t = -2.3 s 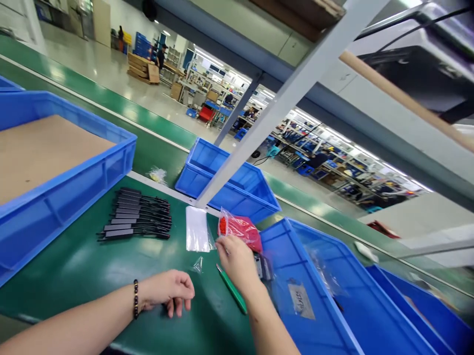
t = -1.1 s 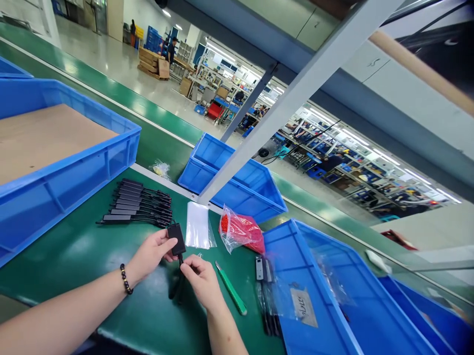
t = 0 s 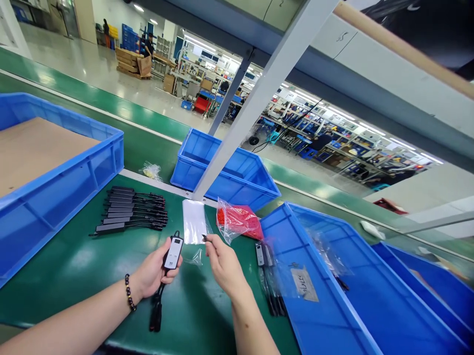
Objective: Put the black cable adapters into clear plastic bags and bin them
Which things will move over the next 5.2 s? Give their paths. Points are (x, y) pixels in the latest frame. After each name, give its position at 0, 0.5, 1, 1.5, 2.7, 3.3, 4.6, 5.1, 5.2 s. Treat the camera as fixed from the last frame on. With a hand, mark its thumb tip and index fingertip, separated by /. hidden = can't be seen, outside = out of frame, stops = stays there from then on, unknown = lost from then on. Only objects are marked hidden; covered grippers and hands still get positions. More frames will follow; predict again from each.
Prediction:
black cable adapter: (173, 254) (175, 254) (175, 255) (175, 255) (170, 246) (172, 235) stops
green utility knife: (208, 243) hidden hidden hidden (237, 272) hidden hidden hidden hidden
left hand: (171, 239)/(181, 255) (173, 241)/(182, 254) (174, 241)/(184, 254) (173, 239)/(182, 254) (172, 239)/(174, 244) (176, 248)/(177, 241) stops
right hand: (209, 245)/(202, 242) (189, 243)/(188, 251) (188, 242)/(188, 255) (191, 245)/(189, 256) (198, 251)/(204, 261) (203, 241)/(199, 242) (200, 231)/(197, 231) (189, 226)/(190, 233) (189, 224)/(189, 234)

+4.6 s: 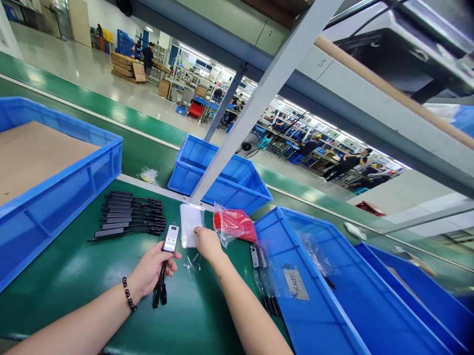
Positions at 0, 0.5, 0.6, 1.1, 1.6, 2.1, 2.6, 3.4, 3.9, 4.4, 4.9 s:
black cable adapter: (171, 240) (171, 241) (172, 242) (165, 234) (170, 237) (177, 245) (170, 233) (183, 239) (175, 243) (176, 252) (204, 239)
clear plastic bag: (192, 225) (193, 224) (193, 225) (193, 224) (192, 229) (194, 229) (181, 224) (194, 239) (184, 259) (184, 259) (208, 253)
left hand: (176, 254)/(176, 247) (176, 255)/(177, 247) (177, 255)/(178, 248) (171, 247)/(171, 238) (174, 251)/(176, 243) (176, 260)/(181, 249) (176, 245)/(176, 241) (184, 257)/(183, 242) (183, 256)/(184, 259) (187, 273)/(185, 270) (187, 262)/(192, 259)
right hand: (198, 235)/(195, 235) (187, 231)/(189, 238) (188, 229)/(188, 238) (181, 238)/(182, 239) (182, 245)/(181, 244) (192, 233)/(190, 234) (179, 248)/(178, 248) (190, 238)/(193, 247) (184, 266)/(188, 272) (188, 237)/(190, 249) (216, 247)/(216, 258)

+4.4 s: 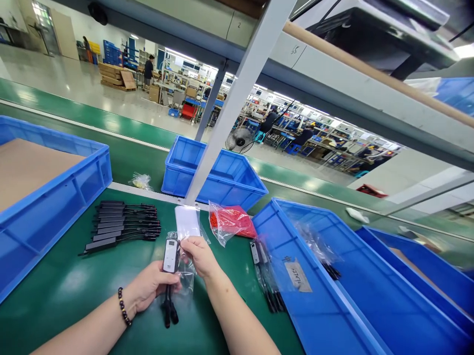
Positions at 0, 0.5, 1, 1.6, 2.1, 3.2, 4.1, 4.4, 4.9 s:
black cable adapter: (171, 257) (199, 241) (227, 247) (252, 253) stops
black cable adapter: (101, 245) (101, 245) (101, 245) (101, 245) (99, 257) (158, 257) (167, 263) stops
clear plastic bag: (179, 264) (204, 256) (235, 262) (264, 268) stops
left hand: (182, 279)/(180, 275) (181, 268)/(187, 264) (180, 267)/(185, 270) (182, 294)/(185, 297) (182, 299)/(181, 304) (158, 243)/(169, 252) (167, 250)/(178, 261) stops
right hand: (181, 241)/(184, 254) (210, 249)/(211, 260) unknown

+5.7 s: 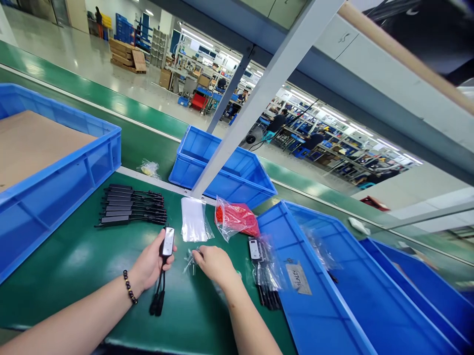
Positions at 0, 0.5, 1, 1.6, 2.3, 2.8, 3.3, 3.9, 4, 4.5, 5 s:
black cable adapter: (167, 244) (168, 230) (169, 231) (171, 232) (172, 232) (173, 233) (175, 233) (182, 243) (180, 242) (176, 233) (178, 229)
green utility knife: (234, 275) (217, 252) hidden hidden (238, 270) stops
left hand: (169, 235)/(174, 241) (174, 244)/(174, 236) (175, 245)/(174, 241) (176, 246)/(175, 242) (177, 246)/(176, 244) (179, 245)/(178, 245) (179, 247)/(178, 246) (182, 257)/(182, 255) (180, 257)/(181, 254) (180, 245)/(173, 231) (179, 242)/(180, 240)
right hand: (195, 251)/(203, 262) (218, 243)/(219, 247) (200, 234)/(199, 237) (200, 232)/(199, 234) (193, 225)/(195, 230) (192, 234)/(191, 232) (193, 226)/(194, 230) (192, 230)/(190, 230) (192, 229)/(190, 230) (181, 242)/(181, 244) (182, 236)/(183, 241)

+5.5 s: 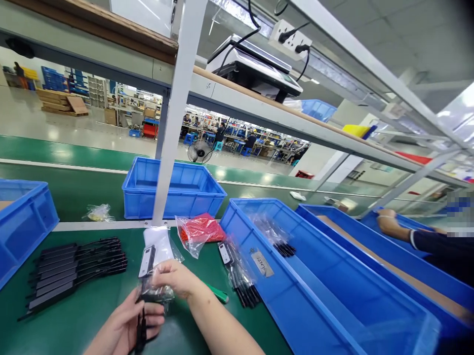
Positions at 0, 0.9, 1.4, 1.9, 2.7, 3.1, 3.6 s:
black cable adapter: (147, 263) (136, 299) (167, 320) (224, 247) hidden hidden hidden
clear plastic bag: (157, 274) (147, 302) (177, 332) (230, 265) hidden hidden hidden
bunch of bagged cable adapters: (239, 275) (239, 275) (239, 275) (239, 275) (233, 262) (229, 252) (262, 244)
left hand: (147, 299)/(154, 289) (152, 314)/(153, 317) outside (220, 345)/(217, 342) (227, 262)/(232, 255) (223, 257)/(225, 250) (232, 212)/(228, 208)
right hand: (152, 283)/(155, 285) (146, 298)/(153, 305) (185, 327)/(192, 341) (229, 252)/(227, 249) (225, 249)/(240, 240) (224, 253)/(238, 237) (253, 254)/(272, 231)

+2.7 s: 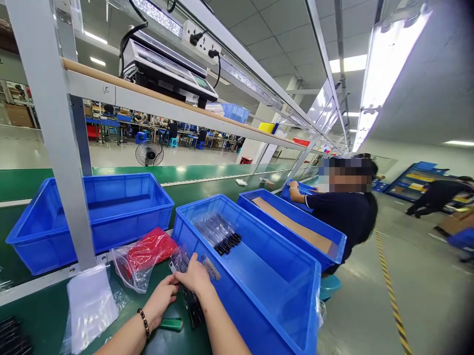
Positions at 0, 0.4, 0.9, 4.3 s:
bunch of bagged cable adapters: (186, 284) (181, 273) (203, 268) (252, 203)
left hand: (177, 291)/(183, 278) (172, 286)/(177, 274) (170, 240)/(168, 233) unknown
right hand: (177, 273)/(192, 255) (177, 276)/(189, 253) (192, 284)/(210, 248) (249, 206)/(252, 197)

